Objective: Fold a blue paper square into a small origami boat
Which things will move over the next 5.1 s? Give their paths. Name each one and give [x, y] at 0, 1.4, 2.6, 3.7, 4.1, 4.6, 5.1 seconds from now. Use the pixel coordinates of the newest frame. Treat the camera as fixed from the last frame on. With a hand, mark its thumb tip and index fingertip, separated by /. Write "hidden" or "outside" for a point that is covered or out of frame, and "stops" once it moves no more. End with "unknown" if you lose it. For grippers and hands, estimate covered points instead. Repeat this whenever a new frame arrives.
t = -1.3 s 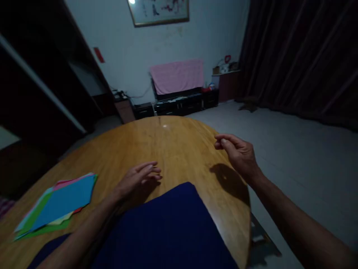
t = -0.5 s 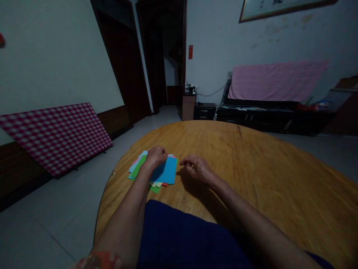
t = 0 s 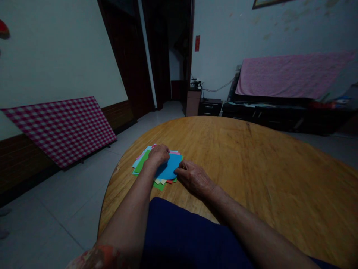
blue paper square: [169, 167] [196, 161] [224, 159] [220, 166] [220, 165] [221, 161] [225, 159]
left hand: [166, 154]/[168, 153] [190, 141]/[192, 141] [208, 163]/[214, 165] [209, 164]/[210, 153] [209, 164]/[210, 155] unknown
right hand: [179, 175]/[176, 176] [213, 168]/[210, 165] [227, 174]/[225, 159] [229, 168]/[231, 159] [229, 168]/[232, 166] [231, 161]/[231, 161] [234, 157]/[230, 157]

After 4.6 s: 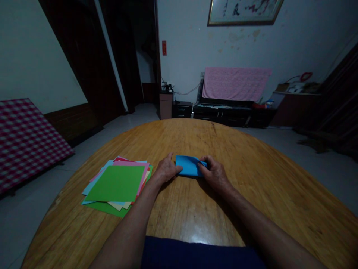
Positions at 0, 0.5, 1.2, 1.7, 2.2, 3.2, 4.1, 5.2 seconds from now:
blue paper square: [190, 167] [193, 164] [192, 165] [192, 166] [193, 166] [194, 173] stops
right hand: [200, 164]/[200, 164] [201, 160]/[198, 160] [202, 160]/[198, 160] [204, 159]/[201, 160] [206, 158]/[203, 160] [206, 166]/[206, 169] [204, 170]/[200, 172] [195, 177]/[198, 168]

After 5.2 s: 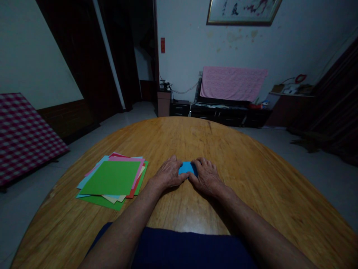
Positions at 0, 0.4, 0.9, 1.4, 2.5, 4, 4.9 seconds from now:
left hand: [188, 174]/[181, 170] [187, 174]/[181, 169] [178, 166]/[181, 167] [172, 158]/[175, 153] [179, 162]/[181, 154] [186, 175]/[184, 162] [173, 178]/[175, 160]
right hand: [189, 173]/[192, 164] [188, 173]/[193, 165] [188, 174]/[192, 165] [188, 174]/[192, 165] [188, 174]/[192, 165] [193, 173]/[192, 172] [194, 174]/[191, 164]

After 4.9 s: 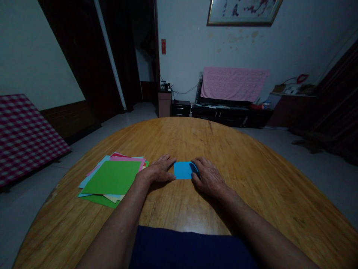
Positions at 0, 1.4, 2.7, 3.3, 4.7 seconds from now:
blue paper square: [185, 170] [189, 158] [183, 171] [187, 164] [186, 166]
left hand: [174, 178]/[176, 159] [177, 163]/[175, 156] [173, 164]/[176, 161] unknown
right hand: [194, 173]/[192, 164] [194, 162]/[193, 161] [192, 179]/[185, 177] [196, 171]/[190, 171] [194, 163]/[192, 163]

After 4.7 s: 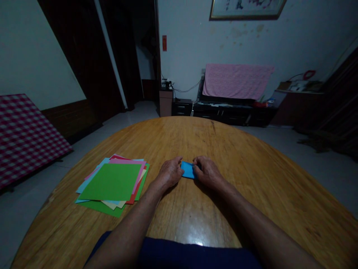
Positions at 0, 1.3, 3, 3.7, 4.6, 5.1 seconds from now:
blue paper square: [188, 170] [189, 167] [187, 167] [189, 160] stops
left hand: [181, 170]/[182, 157] [184, 166]/[180, 169] [185, 163]/[185, 165] [185, 157]/[184, 160] stops
right hand: [197, 167]/[194, 166] [194, 163]/[195, 166] [191, 163]/[191, 166] [190, 162]/[189, 166] [185, 169]/[184, 173] [191, 163]/[189, 170]

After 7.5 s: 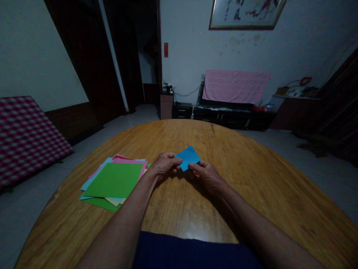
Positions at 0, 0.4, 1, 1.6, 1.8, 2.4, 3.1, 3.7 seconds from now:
blue paper square: [187, 158] [190, 157] [190, 160] [189, 161] [188, 159] [186, 159] [188, 165] [187, 168]
left hand: [183, 161]/[179, 162] [186, 164]/[183, 162] [182, 164]/[187, 160] [188, 168]/[186, 155] [188, 168]/[180, 148] [185, 169]/[178, 147] [186, 174]/[184, 150] [187, 175]/[185, 152]
right hand: [191, 164]/[191, 167] [187, 168]/[188, 169] [189, 170]/[191, 170] [195, 161]/[195, 158] [194, 160]/[195, 156] [192, 166]/[193, 160] [197, 162]/[193, 155] [197, 164]/[193, 164]

